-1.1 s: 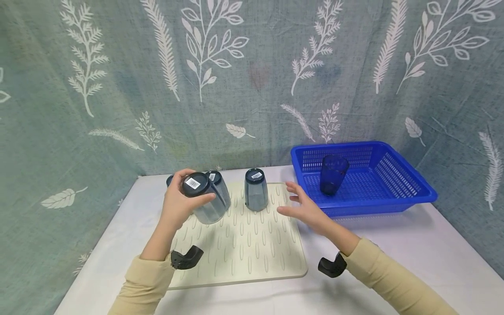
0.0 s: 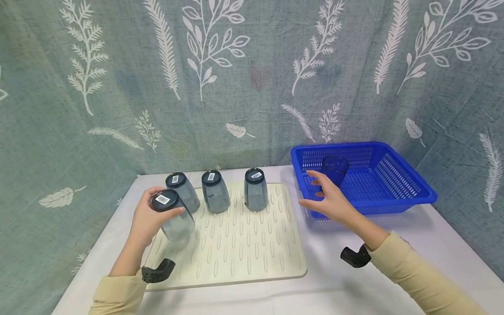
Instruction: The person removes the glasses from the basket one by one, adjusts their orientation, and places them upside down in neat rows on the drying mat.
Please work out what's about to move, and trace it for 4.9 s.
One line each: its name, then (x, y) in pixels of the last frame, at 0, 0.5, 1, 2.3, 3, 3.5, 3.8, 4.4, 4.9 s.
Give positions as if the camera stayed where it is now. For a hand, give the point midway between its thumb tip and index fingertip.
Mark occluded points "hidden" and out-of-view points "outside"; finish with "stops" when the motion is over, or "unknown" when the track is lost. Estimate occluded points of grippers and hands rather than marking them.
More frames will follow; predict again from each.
translucent blue-gray glass: (172, 216) (169, 224) (165, 230) stops
left hand: (164, 196) (161, 205) (157, 212) (153, 214) (142, 206) (136, 199) stops
right hand: (292, 185) (314, 167) (335, 149) (342, 151) (334, 154) (332, 153) (333, 155) (327, 165) (328, 165)

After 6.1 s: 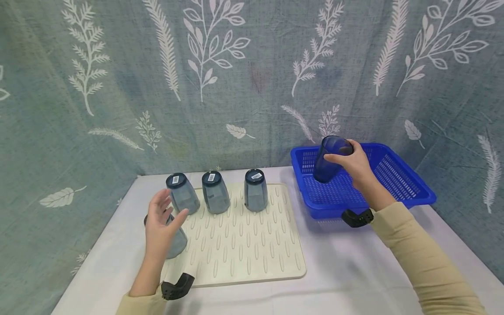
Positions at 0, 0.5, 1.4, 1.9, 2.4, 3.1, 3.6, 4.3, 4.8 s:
translucent blue-gray glass: (332, 159) (321, 160) (302, 168) (292, 172) (282, 170) (269, 171) (258, 173) (252, 176) (248, 177)
left hand: (168, 199) (186, 196) (208, 197) (217, 190) (224, 183) (226, 179) (228, 178) (226, 179) (218, 179)
right hand: (328, 146) (320, 146) (304, 154) (297, 158) (290, 159) (279, 163) (267, 165) (262, 166) (260, 169)

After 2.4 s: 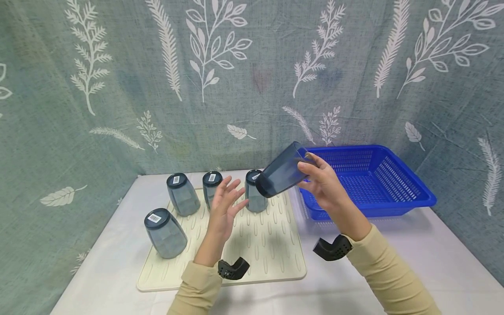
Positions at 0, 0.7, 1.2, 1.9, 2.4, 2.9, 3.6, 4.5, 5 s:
translucent blue-gray glass: (283, 171) (270, 172) (260, 174) (254, 176) (250, 178) (247, 179) (244, 183) (239, 190) (236, 194)
left hand: (225, 183) (227, 180) (230, 179) (227, 180) (220, 179) (216, 177) (214, 175) (216, 177) (218, 181)
right hand: (291, 160) (280, 164) (268, 166) (264, 167) (261, 170) (258, 174) (252, 183) (259, 189) (263, 195)

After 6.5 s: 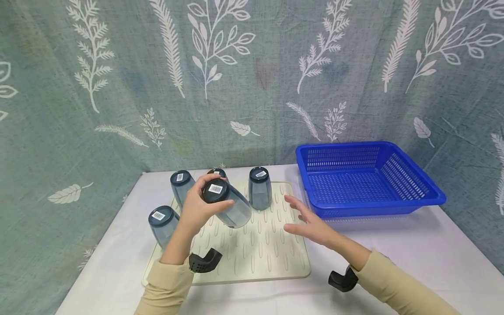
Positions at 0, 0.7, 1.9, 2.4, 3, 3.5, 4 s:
translucent blue-gray glass: (227, 203) (220, 208) (213, 219) stops
left hand: (217, 189) (213, 192) (208, 200) (207, 204) (206, 206) (205, 205) (202, 204)
right hand: (275, 209) (286, 219) (321, 206) (330, 206) (339, 204) stops

